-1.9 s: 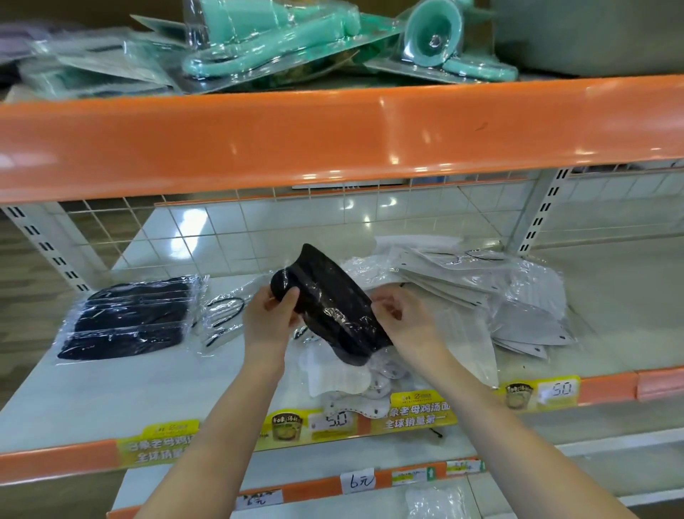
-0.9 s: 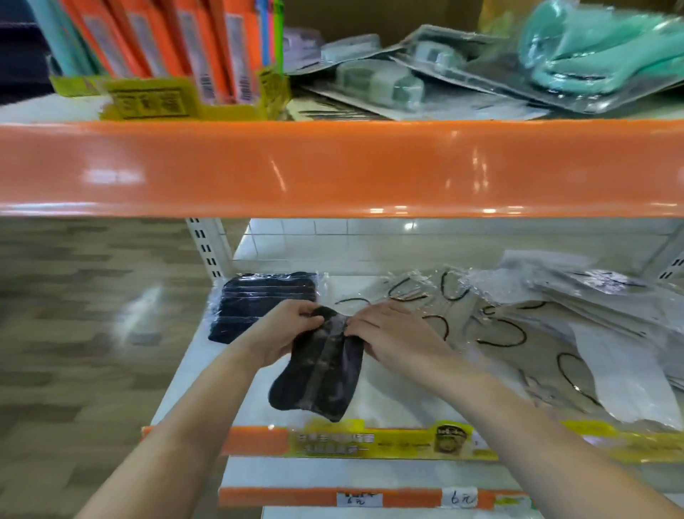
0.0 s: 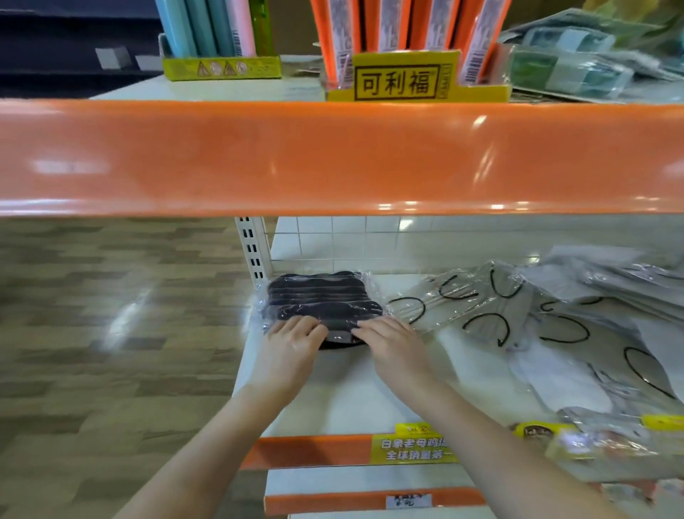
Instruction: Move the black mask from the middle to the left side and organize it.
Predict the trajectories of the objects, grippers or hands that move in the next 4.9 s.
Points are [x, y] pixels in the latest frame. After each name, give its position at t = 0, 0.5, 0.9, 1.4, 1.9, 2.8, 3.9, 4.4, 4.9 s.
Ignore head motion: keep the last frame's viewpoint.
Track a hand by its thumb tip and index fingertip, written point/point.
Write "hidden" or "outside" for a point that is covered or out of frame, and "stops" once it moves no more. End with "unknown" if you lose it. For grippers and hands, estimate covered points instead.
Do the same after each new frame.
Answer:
black mask in clear wrapper: [324, 319] [319, 326] [320, 336] [324, 345] stops
bunch of wrapped white masks: [625, 284] [625, 284] [625, 284] [625, 284] [625, 284] [625, 284] [625, 284] [625, 284] [634, 310]
left hand: [300, 350]/[316, 339] [309, 364]/[309, 357] [315, 366]/[313, 352] [413, 353]/[415, 345] [538, 368]/[519, 340] [600, 372]/[574, 347] [557, 334]/[556, 317] [549, 305]/[532, 297] [549, 271]/[529, 257]
right hand: [376, 346]/[356, 338] [349, 362]/[346, 353] [344, 361]/[345, 348] [443, 340]/[431, 330] [554, 371]/[544, 355] [589, 350]/[583, 334] [589, 368]/[581, 374] [585, 316]/[588, 275] [601, 282]/[594, 283]

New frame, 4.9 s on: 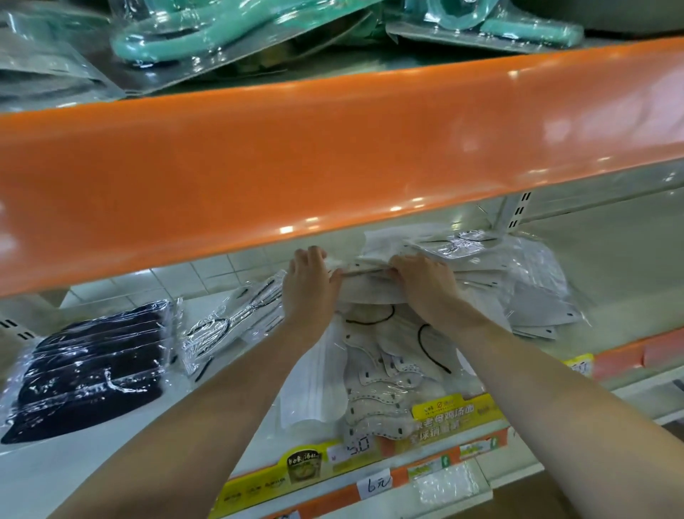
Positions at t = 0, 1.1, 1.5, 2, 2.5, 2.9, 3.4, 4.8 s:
black mask in clear wrapper: hidden hidden [307, 260] [296, 285] [283, 357] [191, 345] [91, 354] [66, 407]
left hand: [338, 266]/[320, 254] [392, 286]/[395, 276] [303, 250]/[309, 260] [268, 256]/[308, 270] [237, 305]/[234, 296] [147, 329]/[137, 327] [29, 368]/[15, 369] [86, 439]/[82, 432]
right hand: [395, 265]/[395, 266] [408, 269]/[400, 272] [357, 293]/[356, 260] [300, 269]/[293, 274] [271, 312]/[268, 309] [195, 326]/[203, 288] [196, 375]/[160, 362] [95, 423]/[102, 396]

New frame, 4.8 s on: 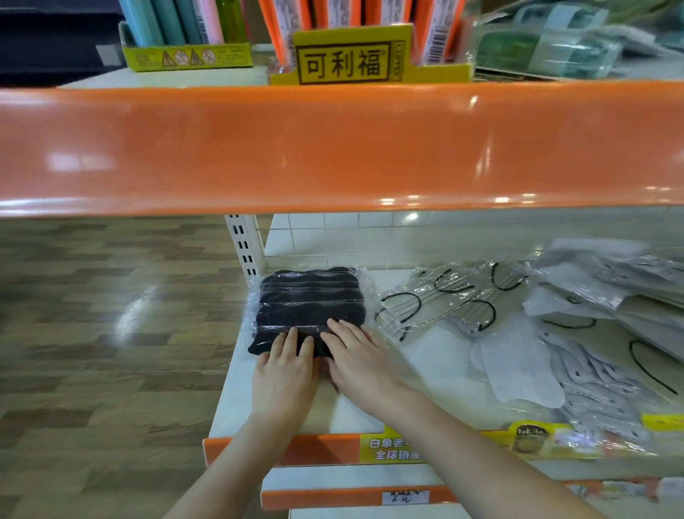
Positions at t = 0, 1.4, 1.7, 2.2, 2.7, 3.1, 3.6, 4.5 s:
black mask in clear wrapper: [308, 334] [356, 337] stops
black mask in clear wrapper: hidden hidden hidden hidden hidden hidden [500, 331] [453, 331]
wrapped white mask with black loops: [427, 293] [420, 294] [433, 292] [450, 299] [448, 293] stops
wrapped white mask with black loops: [492, 296] [495, 285] [491, 298] [513, 297] stops
left hand: [316, 365]/[302, 359] [422, 294]/[425, 307] [429, 292]/[432, 304] [494, 303]/[494, 292] [466, 316]/[484, 308] [511, 359]/[501, 337] [504, 330]/[508, 329] [409, 314]/[417, 304]
right hand: [327, 353]/[323, 333] [525, 309]/[517, 300] [543, 315]/[544, 327] [559, 315]/[539, 309] [515, 364]/[504, 344] [506, 321]/[499, 295] [524, 309]/[514, 312] [491, 304]/[488, 299]

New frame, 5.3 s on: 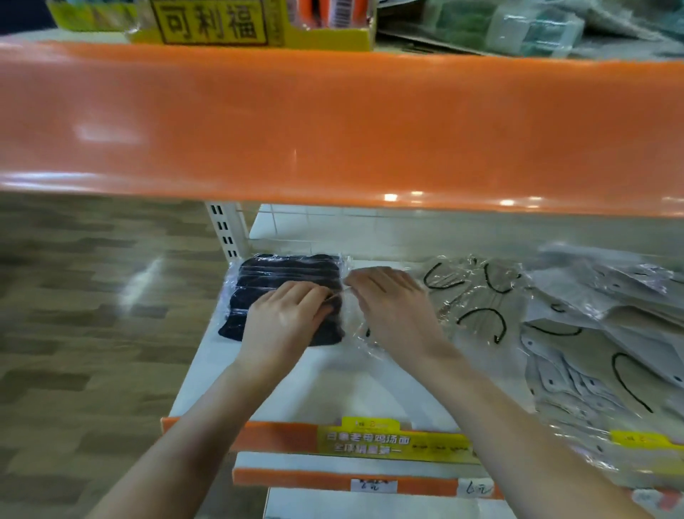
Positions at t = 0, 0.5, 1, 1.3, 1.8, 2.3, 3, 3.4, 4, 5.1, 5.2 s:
black mask in clear wrapper: [333, 300] [287, 326] [286, 334] [290, 329] [276, 327] [283, 335] stops
wrapped white mask: [490, 377] [490, 377] [490, 377] [490, 377] [490, 377] [496, 366] [505, 351] [534, 342] [526, 375] [536, 332] [516, 328]
left hand: [324, 300]/[321, 297] [256, 332]/[271, 323] [263, 360]/[274, 351] [276, 348]/[275, 347] [300, 343]/[301, 338] [414, 368]/[416, 362] [478, 355]/[471, 331] [505, 321]/[507, 318] [511, 321]/[509, 297] [540, 376]/[565, 345] [524, 370]/[541, 336]
right hand: [366, 294]/[350, 281] [312, 339]/[296, 331] [299, 358]/[293, 352] [301, 354]/[296, 343] [314, 346]/[308, 337] [433, 396]/[444, 363] [531, 335]/[529, 341] [550, 331]/[557, 353] [539, 354]/[519, 345] [636, 350]/[627, 338] [603, 367]/[586, 351]

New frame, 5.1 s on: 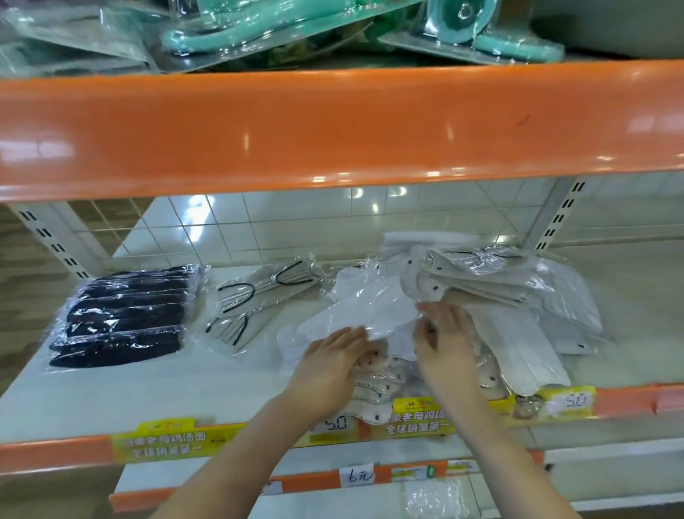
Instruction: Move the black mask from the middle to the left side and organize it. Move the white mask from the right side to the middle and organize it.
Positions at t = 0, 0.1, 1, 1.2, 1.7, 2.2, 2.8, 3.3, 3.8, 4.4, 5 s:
wrapped white mask: [342, 316] [330, 314] [304, 322] [300, 323] [288, 333] stops
wrapped white mask: [518, 348] [518, 348] [518, 348] [518, 348] [518, 348] [518, 348] [518, 348] [518, 348] [518, 348] [518, 348] [568, 342]
bunch of wrapped white masks: [492, 278] [492, 278] [492, 278] [480, 281] [453, 275] [457, 285] [457, 280] [446, 286] [423, 291] [449, 293] [461, 292]
left hand: [349, 357]/[375, 325] [337, 353]/[357, 319] [408, 341]/[379, 289] [371, 300]/[368, 293] [362, 295]/[354, 261] [435, 312]/[416, 266] [485, 270]/[459, 233] [447, 262]/[452, 240] [418, 281]/[417, 283] [490, 324]/[487, 288] [434, 287]/[449, 271]
right hand: [420, 322]/[416, 312] [393, 341]/[392, 328] [435, 311]/[430, 296] [418, 296]/[440, 256] [436, 291]/[443, 257] [488, 274]/[484, 266] [505, 256]/[511, 285] [510, 252]/[483, 242] [476, 285]/[472, 295] [505, 298]/[502, 267] [558, 269]/[559, 285]

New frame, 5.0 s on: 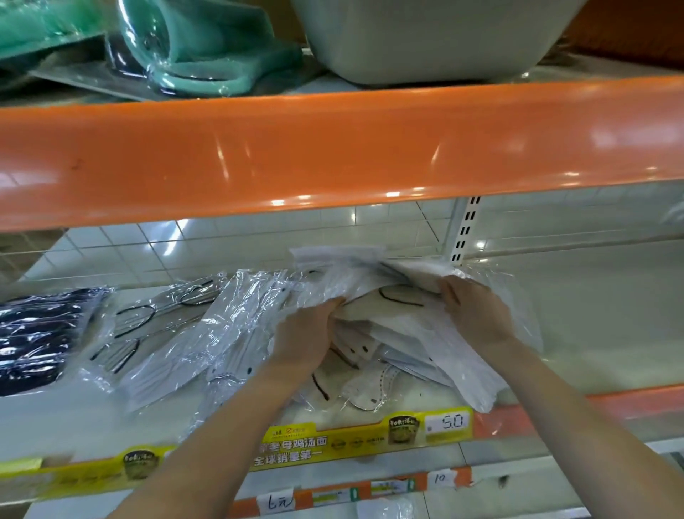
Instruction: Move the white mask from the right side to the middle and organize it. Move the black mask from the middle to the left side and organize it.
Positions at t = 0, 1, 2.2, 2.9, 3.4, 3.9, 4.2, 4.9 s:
wrapped white mask: [176, 358] [176, 358] [176, 358] [176, 358] [176, 358] [176, 358] [176, 358] [213, 313]
wrapped white mask: [454, 358] [425, 432] hidden hidden hidden hidden hidden hidden
bunch of wrapped white masks: [390, 305] [380, 292] [405, 301] [391, 289] [380, 290] [369, 298] [376, 297] [357, 294]
left hand: [324, 306]/[343, 288] [293, 303]/[299, 295] [382, 322]/[378, 323] [320, 310]/[317, 282] [292, 323]/[289, 312] [241, 351]/[233, 313] [265, 384]/[257, 314] [223, 361]/[237, 337]
right hand: [447, 284]/[451, 300] [395, 337]/[405, 339] [464, 292]/[447, 281] [353, 337]/[357, 312] [308, 321]/[311, 291] [295, 329]/[311, 299] [336, 301]/[345, 279] [283, 347]/[283, 329]

